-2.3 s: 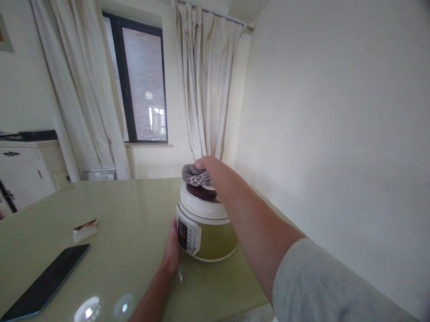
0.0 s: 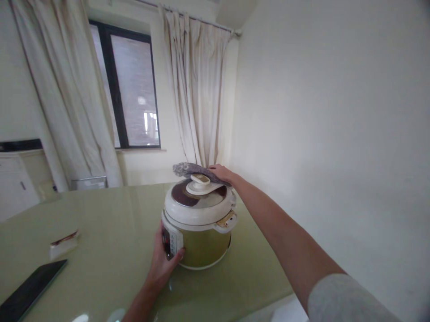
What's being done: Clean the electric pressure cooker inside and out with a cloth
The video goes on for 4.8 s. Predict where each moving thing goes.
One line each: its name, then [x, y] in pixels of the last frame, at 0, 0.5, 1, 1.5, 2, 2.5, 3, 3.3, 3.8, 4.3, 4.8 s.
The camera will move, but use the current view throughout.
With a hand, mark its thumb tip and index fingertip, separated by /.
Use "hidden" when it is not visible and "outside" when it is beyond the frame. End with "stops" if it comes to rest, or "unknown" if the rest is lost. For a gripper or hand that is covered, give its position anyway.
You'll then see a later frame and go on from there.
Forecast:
gray patterned cloth: [200, 172] [209, 177] [193, 175] [211, 175] [216, 184] [193, 189] [154, 232] [126, 254] [147, 268] [163, 320] [167, 175]
right hand: [206, 170]/[206, 173] [214, 178]/[217, 167] [198, 174]/[197, 176] [218, 173]/[212, 172] [218, 197]/[216, 187] [182, 220]/[186, 201] [170, 250]/[171, 196] [162, 251]/[167, 221] [166, 281]/[171, 250] [165, 262]/[172, 251] [209, 171]/[208, 169]

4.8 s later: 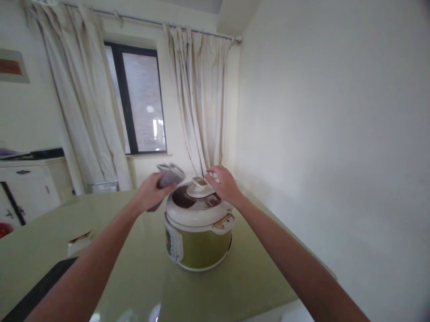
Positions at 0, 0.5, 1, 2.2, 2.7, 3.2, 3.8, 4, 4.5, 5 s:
gray patterned cloth: [167, 180] [182, 187] hidden [167, 234] [176, 197] [177, 205] [180, 217] [178, 214] [180, 219] [172, 213]
left hand: [174, 179]/[169, 179] [193, 181]/[193, 183] unknown
right hand: [207, 176]/[206, 173] [196, 181]/[196, 179] [195, 180]/[196, 179] [196, 179]/[192, 179] [197, 179]/[192, 174] [196, 179]/[190, 179] [201, 176]/[194, 172] [199, 179]/[192, 176] [194, 179]/[193, 180] [190, 183]/[190, 187]

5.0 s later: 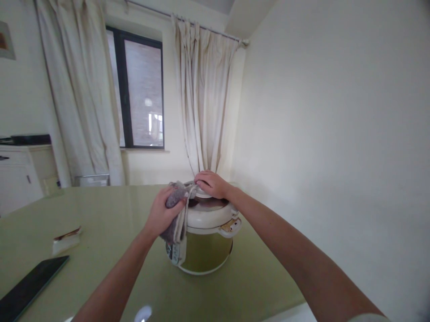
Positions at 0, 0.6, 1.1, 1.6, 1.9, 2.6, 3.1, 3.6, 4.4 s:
gray patterned cloth: [176, 213] [170, 208] [187, 220] [166, 214] [175, 245] [190, 256] [202, 216] [207, 223] [178, 217]
left hand: [186, 198]/[184, 197] [182, 192]/[180, 191] [204, 235]/[206, 225] [170, 196]/[172, 195] [175, 242]/[171, 224] [199, 274]/[214, 275] [223, 232]/[229, 216] [244, 234]/[245, 223] [190, 206]/[192, 195]
right hand: [196, 183]/[194, 187] [196, 179]/[197, 184] [191, 188]/[196, 187] [191, 184]/[196, 187] [190, 185]/[196, 187] [191, 184]/[196, 187] [193, 179]/[195, 186] [194, 180]/[195, 186] [206, 168]/[199, 176]

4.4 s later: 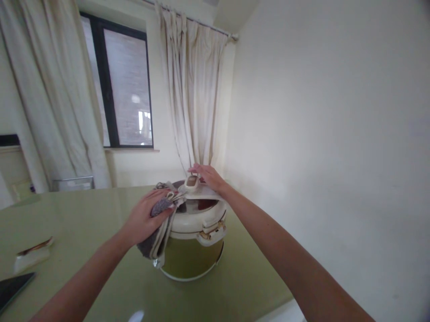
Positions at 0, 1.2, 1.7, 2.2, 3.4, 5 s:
gray patterned cloth: [160, 222] [170, 236] [208, 255] [188, 270] hidden hidden
left hand: [174, 208]/[178, 196] [181, 255]/[185, 231] [233, 271]/[229, 265] [194, 303]/[202, 310] unknown
right hand: [192, 166]/[186, 175] [192, 165]/[185, 179] [186, 171]/[184, 180] [183, 176]/[183, 182] [182, 175]/[185, 182] [179, 177]/[186, 184]

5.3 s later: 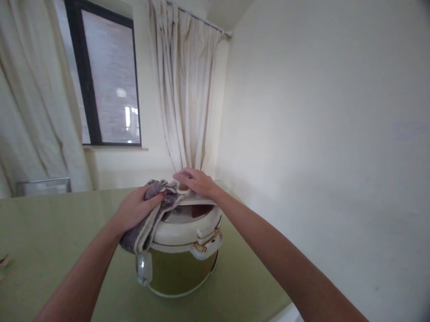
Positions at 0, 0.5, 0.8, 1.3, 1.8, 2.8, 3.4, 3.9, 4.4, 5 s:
gray patterned cloth: [148, 217] [151, 224] [153, 229] [157, 239] [201, 240] [134, 271] [137, 271] [153, 253] [159, 254] [161, 267]
white and gold electric pressure cooker: [180, 239] [180, 239] [180, 239] [180, 239] [180, 239] [180, 239] [185, 237] [198, 245] [193, 239] [189, 241]
right hand: [173, 176]/[176, 180] [174, 174]/[179, 178] [174, 174]/[181, 180] [175, 171]/[182, 181] [178, 173]/[182, 182] [176, 199]/[174, 189] [175, 194]/[182, 186] [179, 191]/[192, 186] [179, 186]/[187, 183] [178, 183]/[186, 183]

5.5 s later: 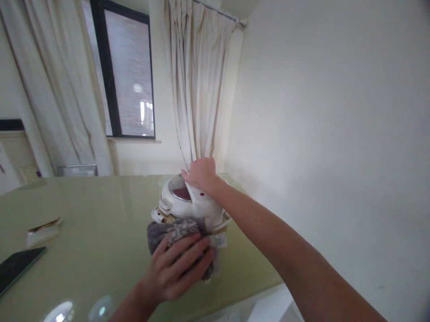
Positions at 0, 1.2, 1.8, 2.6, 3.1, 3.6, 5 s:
gray patterned cloth: [184, 242] [171, 192] [190, 210] [176, 249] [176, 255] [111, 200] [177, 207]
left hand: [189, 261]/[206, 254] [178, 190]/[180, 185] [204, 235]/[220, 213] [185, 249]/[168, 231] [173, 264]/[184, 240] [129, 208]/[125, 192] [189, 198]/[188, 186]
right hand: [181, 171]/[194, 171] [187, 180]/[190, 173] [187, 165]/[188, 172] stops

